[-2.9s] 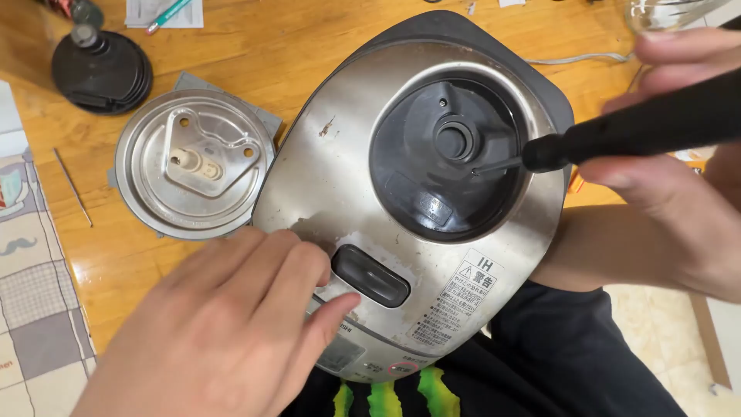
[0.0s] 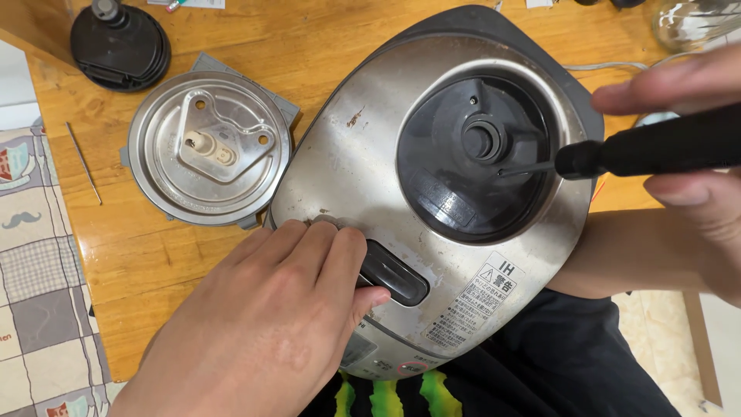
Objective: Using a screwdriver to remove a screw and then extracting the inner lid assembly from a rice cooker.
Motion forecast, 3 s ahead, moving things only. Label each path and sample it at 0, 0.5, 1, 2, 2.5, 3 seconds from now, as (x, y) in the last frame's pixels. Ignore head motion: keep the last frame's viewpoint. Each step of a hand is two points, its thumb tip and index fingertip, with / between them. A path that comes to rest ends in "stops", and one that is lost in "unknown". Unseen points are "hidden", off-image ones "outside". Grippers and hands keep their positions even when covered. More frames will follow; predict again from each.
right hand: (660, 176)/(640, 106) (649, 183)/(646, 114) (647, 180)/(636, 97) (634, 163)/(630, 102) (635, 173)/(658, 100) (668, 179)/(652, 100)

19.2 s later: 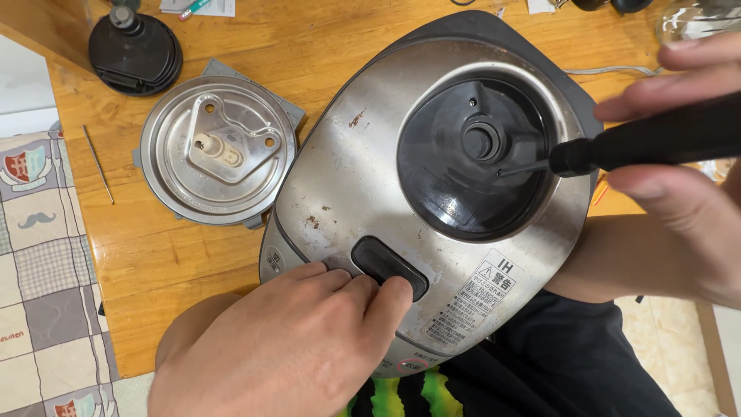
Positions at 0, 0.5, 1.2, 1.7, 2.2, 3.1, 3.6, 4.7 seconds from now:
left hand: (336, 333)/(367, 324) (339, 332)/(369, 320) (338, 333)/(368, 321) (341, 333)/(375, 314) (339, 332)/(371, 318) (341, 329)/(374, 314) (343, 332)/(369, 323) (347, 328)/(379, 304)
right hand: (633, 175)/(627, 106) (630, 172)/(631, 100) (647, 171)/(639, 102) (630, 173)/(614, 119) (657, 168)/(636, 93) (638, 176)/(633, 107) (644, 167)/(624, 108) (644, 176)/(632, 117)

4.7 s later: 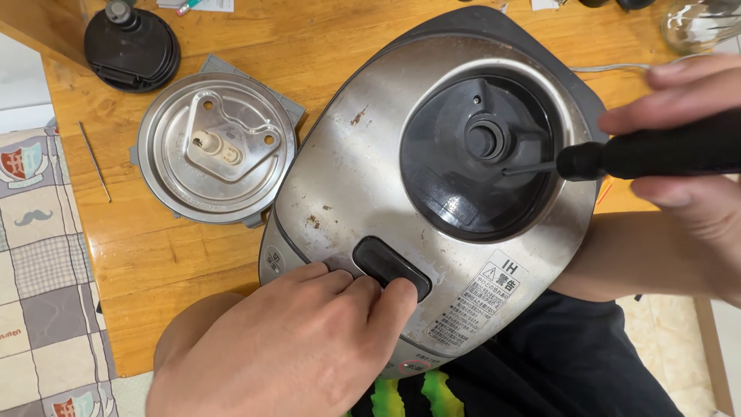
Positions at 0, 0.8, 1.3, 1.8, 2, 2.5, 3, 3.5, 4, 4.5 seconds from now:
black-handled screwdriver: (644, 153) (645, 149) (645, 121) (645, 138) (644, 137) (647, 140) (648, 152) (646, 144) (647, 148) (649, 136)
left hand: (346, 328)/(378, 304) (343, 328)/(377, 308) (338, 329)/(380, 303) (339, 328)/(378, 305) (338, 330)/(373, 313) (339, 332)/(373, 314) (342, 330)/(375, 312) (343, 332)/(374, 312) (339, 330)/(371, 322) (341, 331)/(374, 316)
right hand: (646, 178)/(635, 117) (651, 177)/(644, 108) (652, 151)/(655, 60) (640, 168)/(636, 94) (629, 170)/(626, 100) (642, 171)/(635, 92) (637, 180)/(626, 111) (644, 174)/(632, 95) (631, 179)/(613, 118) (660, 164)/(632, 88)

